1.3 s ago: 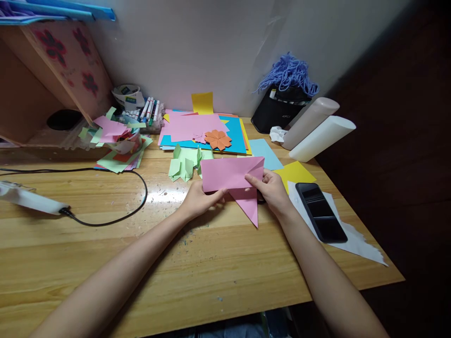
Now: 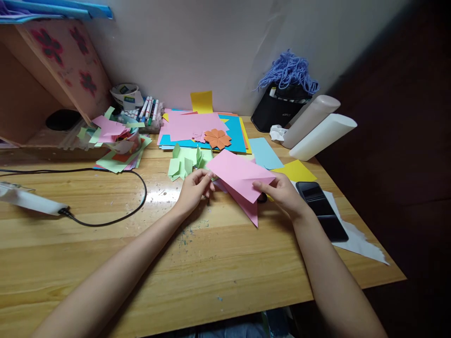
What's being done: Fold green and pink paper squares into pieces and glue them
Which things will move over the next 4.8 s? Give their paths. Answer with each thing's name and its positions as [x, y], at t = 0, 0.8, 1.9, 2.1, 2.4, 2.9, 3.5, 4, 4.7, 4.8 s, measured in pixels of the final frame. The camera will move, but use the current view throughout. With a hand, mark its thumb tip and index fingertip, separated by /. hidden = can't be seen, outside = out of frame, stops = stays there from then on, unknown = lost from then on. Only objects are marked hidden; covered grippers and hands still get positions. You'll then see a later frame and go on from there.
pink paper square: [240, 175] [224, 184] [225, 186] [225, 185] [238, 171] [216, 185] [225, 183] [232, 187] [231, 188] [233, 181]
left hand: [214, 174]/[215, 180] [211, 171]/[206, 184] [211, 172]/[207, 186] [212, 172]/[208, 186] [216, 174]/[221, 178] [228, 203]/[233, 186] [219, 186]/[222, 177] [221, 188]/[225, 177] stops
right hand: [252, 186]/[249, 184] [244, 197]/[239, 198] [243, 194]/[226, 197] [235, 195]/[225, 186] [235, 191]/[253, 156] [236, 199]/[218, 186] [261, 182]/[246, 177] [248, 197]/[245, 192] [249, 190]/[248, 190] [250, 186]/[251, 188]

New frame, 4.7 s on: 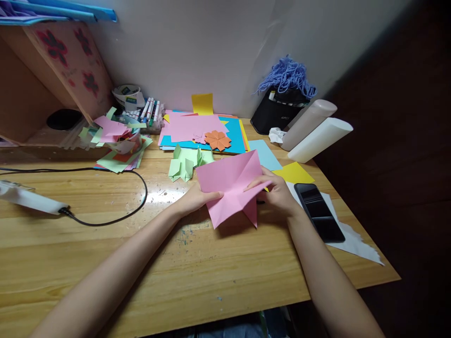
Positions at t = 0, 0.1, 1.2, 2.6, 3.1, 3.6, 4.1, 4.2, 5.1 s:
pink paper square: [232, 189] [233, 182] [230, 182] [227, 193] [223, 186] [222, 185] [223, 187] [224, 187] [229, 199]
left hand: [224, 193]/[225, 180] [224, 190]/[226, 182] [224, 187]/[223, 181] [227, 195]/[224, 201] [224, 182]/[223, 189] [222, 180]/[224, 190] [223, 181]/[222, 194] [224, 183]/[221, 195] [230, 195]/[225, 206]
right hand: [249, 191]/[248, 191] [251, 187]/[251, 188] [247, 175]/[251, 186] [244, 178]/[238, 175] [228, 188]/[231, 197] [231, 186]/[232, 200] [234, 183]/[238, 196] [237, 181]/[241, 193] [242, 178]/[245, 181]

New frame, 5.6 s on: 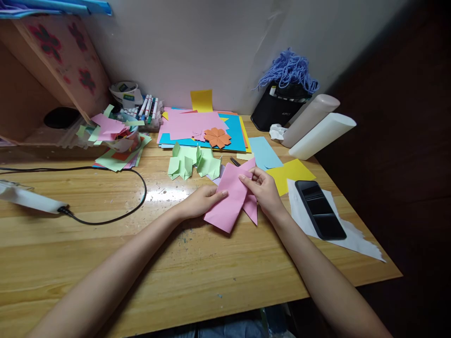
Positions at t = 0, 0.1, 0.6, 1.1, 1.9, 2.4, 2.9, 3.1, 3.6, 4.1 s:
pink paper square: [228, 197] [228, 197] [228, 194] [228, 191] [227, 193] [228, 194] [228, 189] [230, 187] [228, 181] [229, 173]
left hand: [230, 193]/[222, 205] [230, 193]/[223, 205] [228, 189]/[222, 202] [229, 186]/[223, 201] [228, 186]/[223, 202] [229, 188]/[221, 203] [228, 187]/[225, 200] [230, 192]/[228, 201] [227, 187]/[228, 197] [229, 189]/[232, 198]
right hand: [240, 177]/[245, 180] [240, 177]/[244, 177] [238, 182]/[241, 169] [241, 176]/[245, 182] [244, 174]/[248, 177] [253, 168]/[251, 180] [234, 183]/[238, 191] [235, 180]/[241, 190] [233, 182]/[236, 189] [231, 184]/[234, 188]

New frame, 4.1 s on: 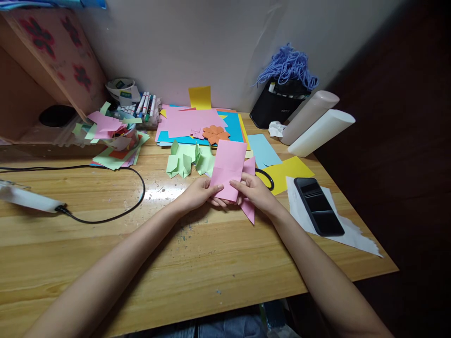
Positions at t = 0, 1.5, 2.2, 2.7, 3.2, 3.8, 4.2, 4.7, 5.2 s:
pink paper square: [228, 171] [227, 169] [233, 175] [233, 179] [222, 165] [227, 172] [217, 196] [204, 199] [201, 197]
folded pink paper triangle: [249, 208] [249, 208] [249, 208] [249, 208] [249, 208] [254, 174] [242, 165] stops
left hand: [228, 187]/[231, 195] [228, 187]/[223, 190] [227, 196]/[222, 196] [226, 200]/[220, 200] [216, 183]/[208, 189] [218, 189]/[208, 194] [202, 199]/[194, 197] [190, 211]/[184, 187] [174, 208]/[187, 196]
right hand: [230, 182]/[233, 186] [226, 192]/[225, 187] [236, 177]/[240, 185] [249, 166]/[251, 182] [257, 164]/[248, 179] [254, 172]/[249, 172] [237, 182]/[236, 172] [221, 193]/[218, 183] [219, 198]/[217, 178]

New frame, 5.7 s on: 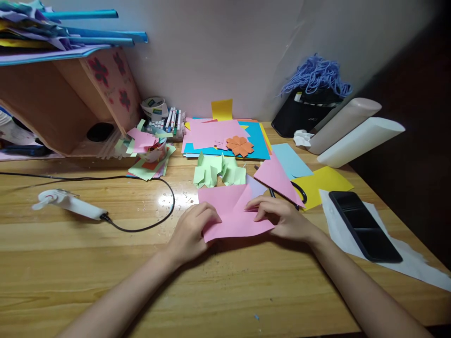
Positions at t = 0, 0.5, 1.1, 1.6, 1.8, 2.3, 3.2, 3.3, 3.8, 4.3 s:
pink paper square: [233, 212] [230, 214] [230, 212] [229, 212] [229, 212] [228, 209] [228, 210] [228, 211] [219, 195] [220, 195]
left hand: [213, 229]/[220, 224] [226, 249]/[233, 234] [218, 226]/[211, 228] [216, 226]/[213, 226] [221, 226]/[229, 222] [224, 237]/[237, 231] [208, 245]/[216, 237] [214, 239]/[216, 235] [220, 230]/[235, 216] [221, 231]/[223, 217]
right hand: [262, 226]/[260, 226] [263, 234]/[266, 234] [253, 220]/[266, 223] [253, 218]/[268, 223] [255, 218]/[260, 218] [247, 237]/[240, 240] [250, 237]/[257, 243] [250, 237]/[252, 239] [242, 217]/[234, 217] [255, 212]/[250, 216]

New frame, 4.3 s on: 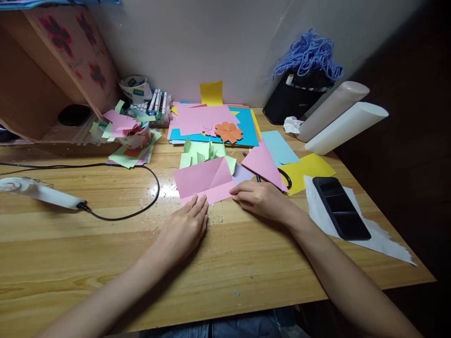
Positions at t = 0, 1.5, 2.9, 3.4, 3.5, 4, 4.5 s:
pink paper square: [205, 182] [220, 200] [216, 220] [217, 221] [217, 222] [219, 220] [220, 219]
left hand: [206, 217]/[208, 204] [185, 204]/[188, 213] [208, 218]/[213, 196] [209, 219]/[218, 197] [210, 220]/[218, 197] [219, 238]/[220, 208] [224, 246]/[218, 211]
right hand: [239, 198]/[235, 202] [252, 198]/[245, 170] [234, 212]/[217, 205] [233, 212]/[219, 206] [233, 213]/[219, 207] [234, 212]/[221, 208] [239, 213]/[236, 216]

